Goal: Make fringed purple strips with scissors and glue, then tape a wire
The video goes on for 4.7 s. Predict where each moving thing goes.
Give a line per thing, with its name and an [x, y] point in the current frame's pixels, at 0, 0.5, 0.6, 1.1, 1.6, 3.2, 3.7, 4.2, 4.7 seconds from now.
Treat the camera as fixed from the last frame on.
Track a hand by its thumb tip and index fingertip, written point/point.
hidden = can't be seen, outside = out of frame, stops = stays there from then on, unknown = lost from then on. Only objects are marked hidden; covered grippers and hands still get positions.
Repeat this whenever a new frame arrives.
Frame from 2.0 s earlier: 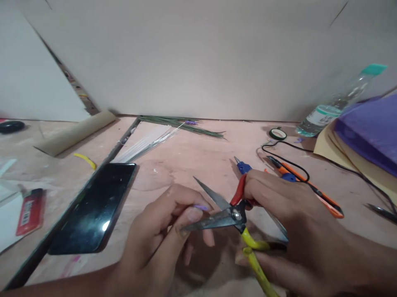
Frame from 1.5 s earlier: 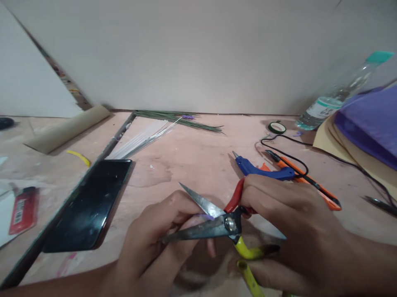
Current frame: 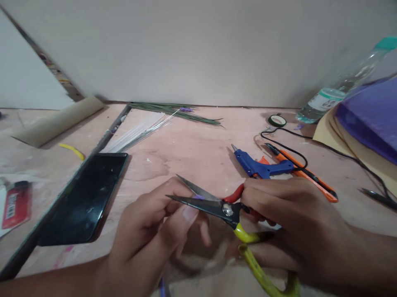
narrow purple paper strip: [198, 198] [202, 204] [203, 203] [202, 199] [199, 197] [200, 192] [202, 195] [202, 195] [202, 191]
left hand: [196, 208]/[207, 231] [205, 207]/[213, 244] [203, 209]/[210, 246] [203, 205]/[212, 250] [199, 207]/[211, 233] [195, 201]/[208, 235] [201, 204]/[217, 241] [201, 204]/[216, 246] [204, 204]/[217, 249]
right hand: [226, 252]/[258, 235] [227, 247]/[258, 237] [226, 250]/[260, 238] [223, 247]/[261, 236] [233, 238]/[262, 236] [221, 240]/[264, 236] [221, 246]/[256, 235] [220, 251]/[266, 239] [220, 242]/[261, 234]

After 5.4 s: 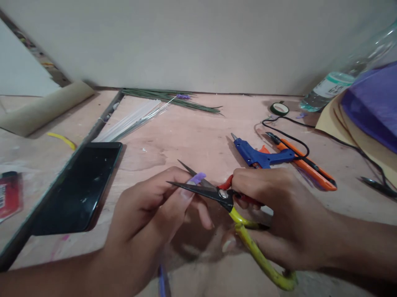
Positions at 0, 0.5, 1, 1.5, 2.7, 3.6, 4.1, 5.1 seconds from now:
left hand: [192, 191]/[212, 229] [196, 190]/[214, 233] [197, 191]/[208, 233] [196, 190]/[214, 228] [195, 183]/[198, 237] [200, 183]/[198, 226] [199, 183]/[202, 213] [193, 188]/[200, 231]
right hand: [222, 231]/[256, 223] [217, 231]/[254, 224] [215, 227]/[261, 225] [216, 228]/[258, 222] [214, 229]/[258, 223] [208, 241]/[249, 224] [209, 241]/[245, 224] [213, 241]/[248, 225]

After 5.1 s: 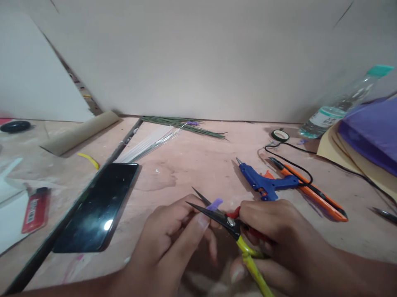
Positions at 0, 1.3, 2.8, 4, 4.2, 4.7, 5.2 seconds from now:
narrow purple paper strip: [213, 205] [213, 203] [214, 200] [212, 198] [212, 196] [216, 200] [214, 199]
left hand: [207, 212]/[213, 256] [208, 210]/[219, 241] [210, 208]/[221, 249] [209, 208]/[216, 240] [209, 211]/[216, 231] [213, 213]/[218, 249] [212, 216]/[217, 246]
right hand: [227, 266]/[260, 254] [220, 261]/[254, 252] [220, 262]/[256, 250] [223, 257]/[265, 248] [222, 249]/[263, 246] [220, 265]/[260, 250] [222, 267]/[264, 251]

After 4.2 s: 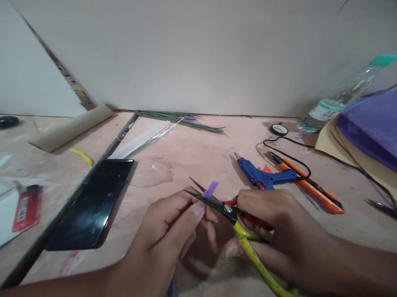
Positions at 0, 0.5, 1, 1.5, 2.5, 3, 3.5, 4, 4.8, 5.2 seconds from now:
left hand: [206, 206]/[213, 226] [209, 208]/[215, 243] [208, 210]/[214, 241] [207, 203]/[210, 236] [208, 206]/[214, 246] [211, 201]/[214, 235] [207, 207]/[218, 248] [208, 207]/[218, 250] [216, 204]/[219, 237] [210, 207]/[219, 249]
right hand: [219, 243]/[260, 239] [217, 259]/[258, 244] [219, 261]/[261, 244] [219, 251]/[261, 240] [220, 251]/[267, 241] [220, 246]/[266, 239] [219, 259]/[256, 242] [221, 253]/[265, 241] [219, 259]/[256, 243] [220, 260]/[260, 246]

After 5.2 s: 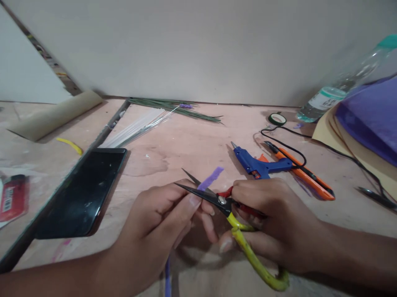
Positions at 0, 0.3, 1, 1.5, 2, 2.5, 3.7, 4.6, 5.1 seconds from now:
left hand: [203, 195]/[211, 235] [204, 194]/[210, 234] [203, 190]/[212, 207] [202, 194]/[211, 228] [199, 194]/[209, 229] [202, 190]/[210, 218] [206, 191]/[210, 223] [208, 194]/[212, 231] [209, 197]/[212, 230]
right hand: [211, 244]/[251, 230] [212, 237]/[257, 228] [212, 244]/[252, 229] [212, 240]/[256, 228] [212, 238]/[259, 227] [211, 241]/[251, 228] [214, 234]/[259, 224] [210, 243]/[256, 227] [213, 237]/[259, 227]

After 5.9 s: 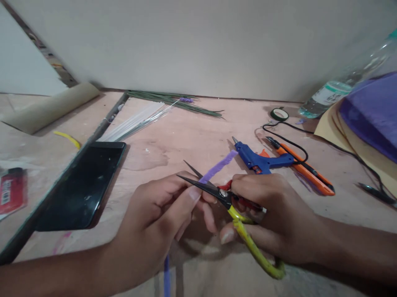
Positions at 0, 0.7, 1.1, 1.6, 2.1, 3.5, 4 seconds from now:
left hand: [205, 187]/[211, 224] [204, 188]/[208, 219] [207, 186]/[210, 217] [207, 187]/[210, 222] [207, 185]/[208, 215] [205, 186]/[210, 200] [207, 187]/[209, 218]
right hand: [210, 232]/[253, 221] [215, 225]/[261, 220] [211, 233]/[252, 221] [209, 233]/[255, 221] [213, 226]/[259, 218] [215, 223]/[260, 217] [211, 227]/[254, 219]

